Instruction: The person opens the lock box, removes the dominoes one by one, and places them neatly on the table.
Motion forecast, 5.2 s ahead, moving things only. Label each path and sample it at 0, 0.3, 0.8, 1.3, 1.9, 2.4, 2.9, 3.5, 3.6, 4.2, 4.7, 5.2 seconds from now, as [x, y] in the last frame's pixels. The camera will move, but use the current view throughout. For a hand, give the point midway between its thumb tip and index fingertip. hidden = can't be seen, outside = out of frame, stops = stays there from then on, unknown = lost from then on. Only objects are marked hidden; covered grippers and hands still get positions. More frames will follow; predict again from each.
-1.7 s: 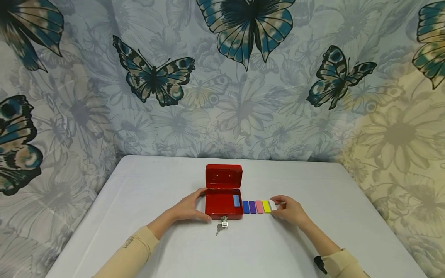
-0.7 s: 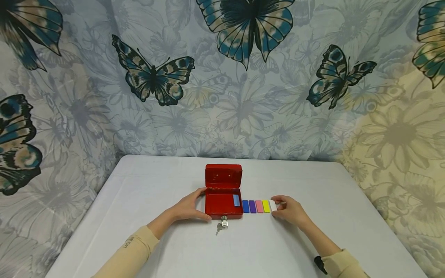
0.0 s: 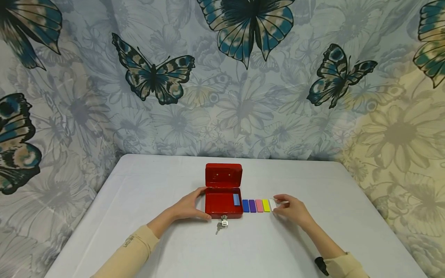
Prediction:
right hand: [281, 205] [279, 202] [271, 198] [261, 194] [249, 193] [240, 195] [235, 198] [232, 200] [232, 200] [228, 202] [232, 201] [233, 203]

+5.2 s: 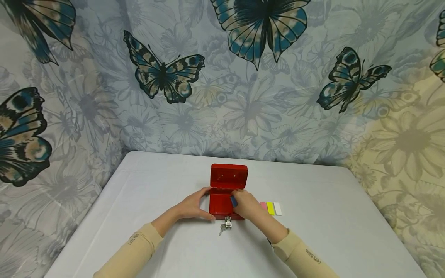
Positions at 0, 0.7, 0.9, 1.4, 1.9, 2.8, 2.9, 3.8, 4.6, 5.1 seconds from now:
light blue domino: [234, 202] [234, 201] [232, 201] [233, 200] [234, 200] [236, 201] [237, 200] [249, 201] [266, 205] [276, 206]
right hand: [238, 204] [236, 204] [236, 203] [238, 201] [240, 200] [243, 201] [243, 201] [256, 202] [274, 206] [284, 207]

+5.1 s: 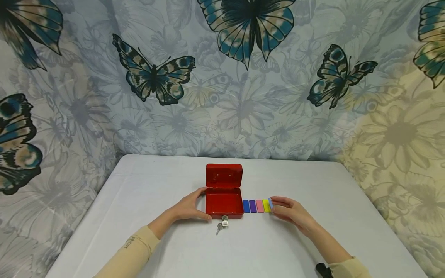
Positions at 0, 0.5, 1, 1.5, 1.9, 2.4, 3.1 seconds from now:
light blue domino: [270, 203] [277, 204] [280, 204] stops
right hand: [278, 203] [285, 204] [287, 205] stops

